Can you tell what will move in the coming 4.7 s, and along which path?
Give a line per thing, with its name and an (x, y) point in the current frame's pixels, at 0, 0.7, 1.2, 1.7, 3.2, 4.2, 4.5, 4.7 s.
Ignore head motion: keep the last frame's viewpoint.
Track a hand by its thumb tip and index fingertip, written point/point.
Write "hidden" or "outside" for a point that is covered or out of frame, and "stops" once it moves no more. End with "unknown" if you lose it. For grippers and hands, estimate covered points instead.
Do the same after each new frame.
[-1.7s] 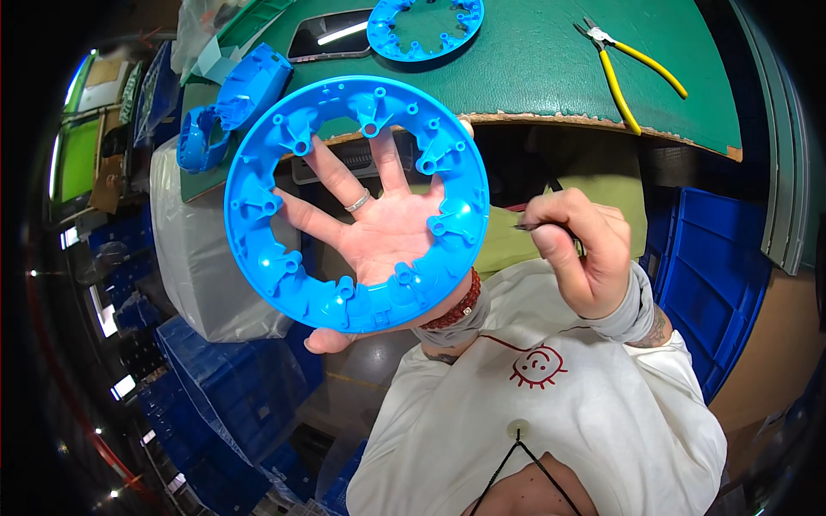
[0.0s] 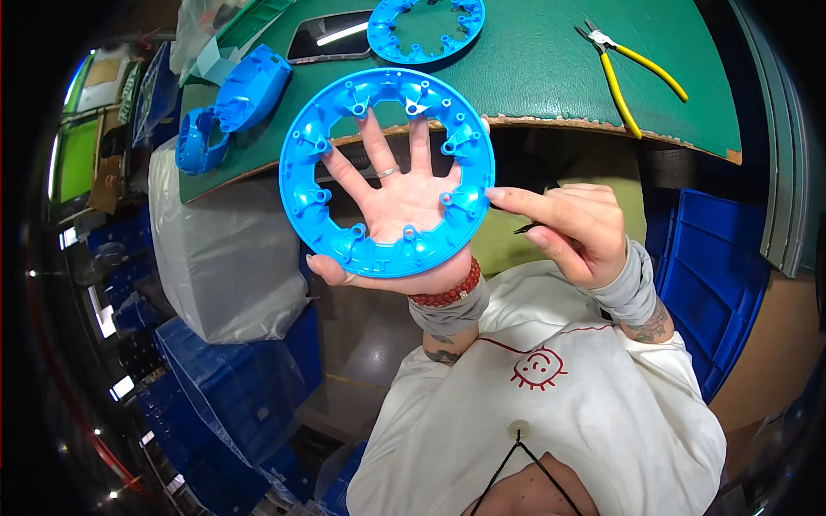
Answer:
large blue plastic ring: (387, 174) (388, 164) (423, 139) (463, 153) outside outside stops
large blue plastic ring: (426, 23) (426, 23) (415, 149) (479, 151) outside outside stops
black utility knife: (542, 227) (570, 63) stops
blue plastic housing shell: hidden outside outside outside outside (222, 82) (222, 88) (219, 79)
blue plastic housing shell: (252, 88) (252, 88) (252, 88) (252, 88) (252, 88) (255, 101) (255, 109) (246, 103)
left hand: (297, 273)/(316, 136) (330, 206)/(349, 139) (339, 188)/(390, 104) (374, 199)/(439, 101) (270, 116)/(224, 145) (282, 90)/(215, 124) (284, 95)/(214, 130) (279, 88)/(204, 130)
right hand: (518, 232)/(504, 203) (472, 20)/(501, 13) (484, 215)/(456, 156) (507, 238)/(471, 79) outside (277, 84)/(267, 76) (364, 60)/(310, 47) outside

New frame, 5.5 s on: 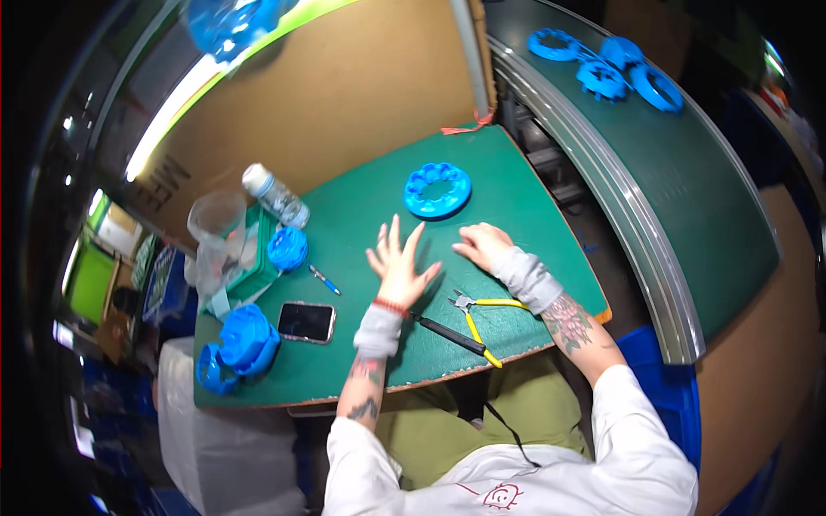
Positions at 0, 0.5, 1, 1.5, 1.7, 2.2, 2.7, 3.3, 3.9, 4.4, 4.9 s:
blue plastic housing shell: (245, 334) (245, 334) (245, 334) (245, 334) (245, 334) (245, 334) (245, 334) (249, 334) (251, 301) (255, 295) (255, 295)
blue plastic housing shell: (258, 356) (258, 356) (258, 356) (258, 356) (258, 356) (258, 356) (258, 356) (276, 347) (269, 318) stops
small blue pronged ring: (601, 81) (617, 89) (396, 186) (337, 236) stops
blue plastic hoop frame: (656, 88) (656, 88) (656, 88) (656, 88) (656, 88) (673, 102) (439, 283) (354, 355) (298, 365) (306, 360) (270, 356)
blue branched plastic sprue: (591, 57) (591, 57) (591, 57) (591, 57) (591, 57) (591, 57) (591, 57) (591, 57) (591, 57) (620, 79) (647, 84)
left hand: (435, 267)/(421, 226) (408, 257)/(383, 232) (401, 249)/(345, 236) (386, 257)/(348, 240) (388, 256)/(337, 241) (386, 250)/(337, 232) (438, 378)/(365, 317) (243, 347)/(247, 355) (240, 322)/(246, 312) (329, 394)/(322, 378) (292, 382)/(281, 370)
right hand: (457, 249)/(467, 245) (630, 117)/(625, 89) (404, 169)/(411, 163) (385, 220)/(394, 193) (516, 168)/(522, 139) (663, 123)/(668, 109) (517, 231)/(506, 239) (386, 316)/(394, 335) (330, 350)/(346, 334) (639, 108)/(650, 94) (663, 118)/(661, 112)

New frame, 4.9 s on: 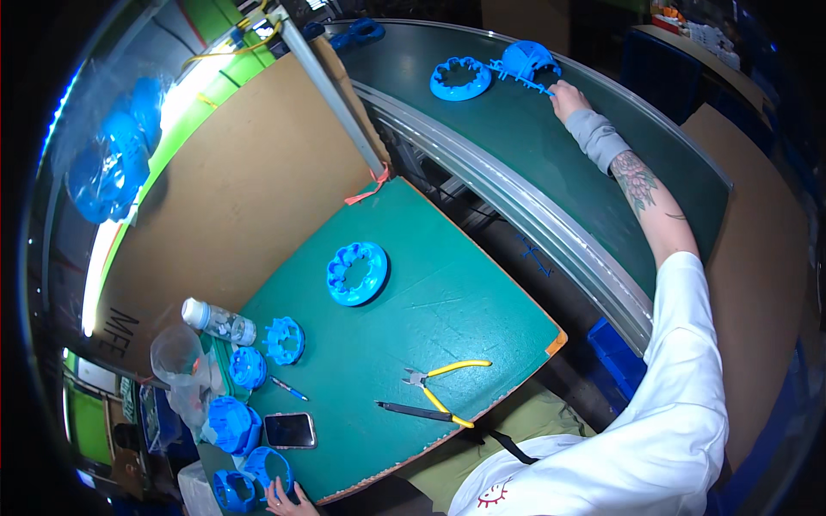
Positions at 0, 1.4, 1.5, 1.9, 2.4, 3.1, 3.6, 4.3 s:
yellow-handled cutting pliers: (439, 384) (439, 384) (439, 384) (439, 384) (439, 384) (439, 384) (439, 384) (341, 281)
blue branched plastic sprue: (520, 77) (651, 70) (645, 63) hidden hidden hidden hidden hidden
blue plastic housing shell: (529, 59) (529, 59) (529, 59) (526, 65) (457, 45) (301, 334) (312, 328) (332, 328)
left hand: (297, 486)/(283, 479) (327, 448)/(310, 439) (327, 448)/(311, 439) (326, 448)/(313, 438) (328, 432)/(306, 416) (279, 389)/(284, 337) (274, 372)/(295, 325) (277, 388)/(295, 340)
right hand: (550, 101)/(547, 95) (683, 102)/(682, 96) (667, 92)/(672, 80) (546, 73)/(544, 64) (466, 105)/(459, 78) (462, 423)/(456, 351) (466, 402)/(456, 349) (367, 296)/(360, 266)

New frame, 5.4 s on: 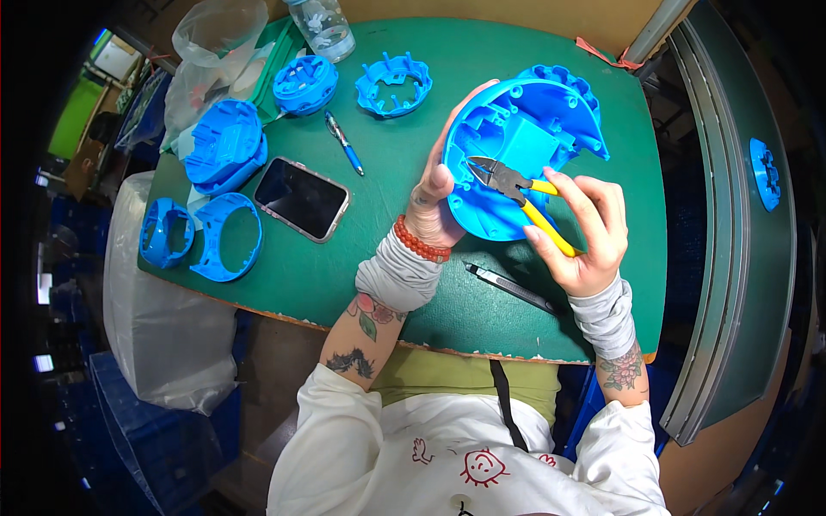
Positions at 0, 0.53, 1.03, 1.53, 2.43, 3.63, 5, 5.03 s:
black utility knife: (511, 288) (511, 288) (511, 288) (511, 288) (511, 288) (511, 288) (494, 292) (495, 290)
yellow-handled cutting pliers: (523, 196) (524, 194) (529, 191) (535, 193) (503, 247) stops
blue plastic housing shell: (523, 155) (522, 155) (523, 156) (528, 154) (208, 151) (202, 134) stops
large blue plastic ring: (765, 174) (765, 174) (765, 174) (765, 174) (765, 174) (663, 29) (444, 126) (444, 126)
left hand: (443, 170)/(488, 95) (445, 167)/(491, 98) (423, 157)/(479, 114) (418, 133)/(491, 117) (161, 155)/(180, 145) (385, 107)/(426, 21) (300, 207)/(417, 47) (300, 209)/(417, 48)
right hand: (527, 226)/(553, 174) (527, 226)/(552, 177) (533, 219)/(560, 170) (539, 218)/(570, 173) (467, 222)/(495, 166) (736, 94)/(691, 70) (493, 283)/(496, 270) (495, 278)/(498, 264)

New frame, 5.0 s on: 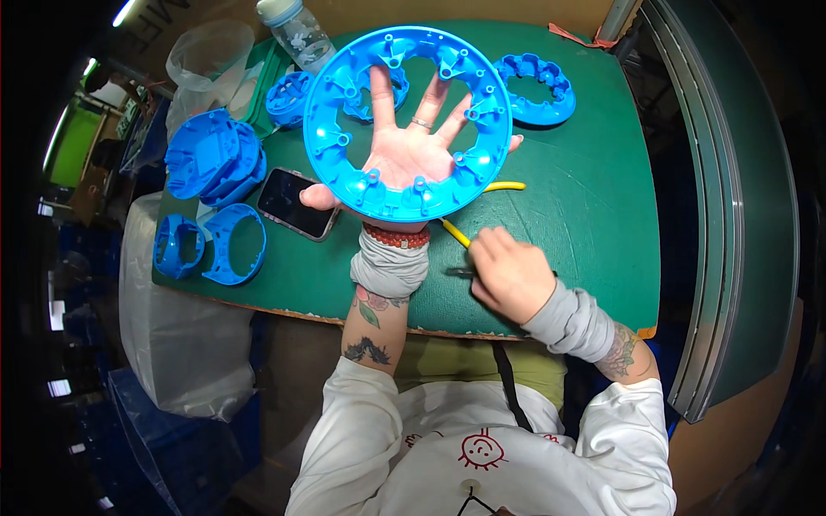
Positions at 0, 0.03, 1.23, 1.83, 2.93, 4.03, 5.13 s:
black utility knife: (480, 273) (481, 272) (532, 193) (533, 190) (553, 206) (545, 195) (545, 203)
large blue plastic ring: (408, 124) (408, 124) (437, 129) (454, 134) (454, 134) (431, 126) (449, 133)
left hand: (288, 205)/(378, 58) (288, 207)/(377, 59) (327, 203)/(401, 59) (394, 187)/(416, 60) (397, 169)/(420, 63) (341, 163)/(398, 62) (312, 183)/(407, 62)
right hand: (481, 267)/(481, 253) (482, 262)/(482, 247) (522, 201)/(524, 178) (525, 197)/(529, 175) (532, 187)/(533, 194) (538, 186)/(530, 180) (532, 195)/(525, 200)

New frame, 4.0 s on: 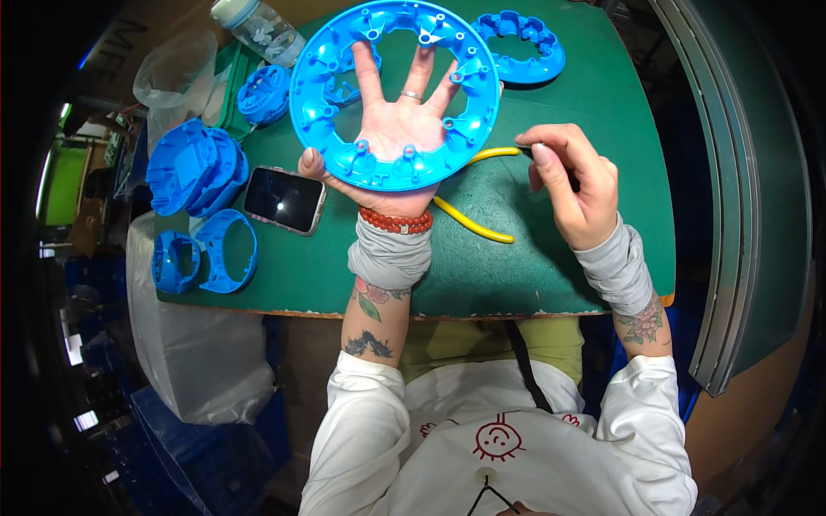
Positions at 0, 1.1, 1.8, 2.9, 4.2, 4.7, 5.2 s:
black utility knife: (542, 159) (541, 168) (551, 140) hidden hidden hidden hidden
large blue plastic ring: (395, 95) (411, 101) (346, 97) (489, 104) (419, 97) stops
smartphone in pink case: (284, 200) (284, 200) (284, 200) (284, 200) (264, 212) (282, 202) (282, 202)
left hand: (299, 155)/(358, 35) (278, 181)/(366, 33) (272, 132)/(314, 60) (438, 82)/(438, 86) (326, 132)/(273, 133) (508, 132)/(510, 78) (551, 143)/(541, 155)
right hand: (533, 149)/(524, 143) (527, 160)/(521, 167) (542, 139)/(548, 128) (544, 113)/(546, 115) (542, 119)/(518, 80) (547, 153)/(552, 88) (549, 149)/(549, 81)

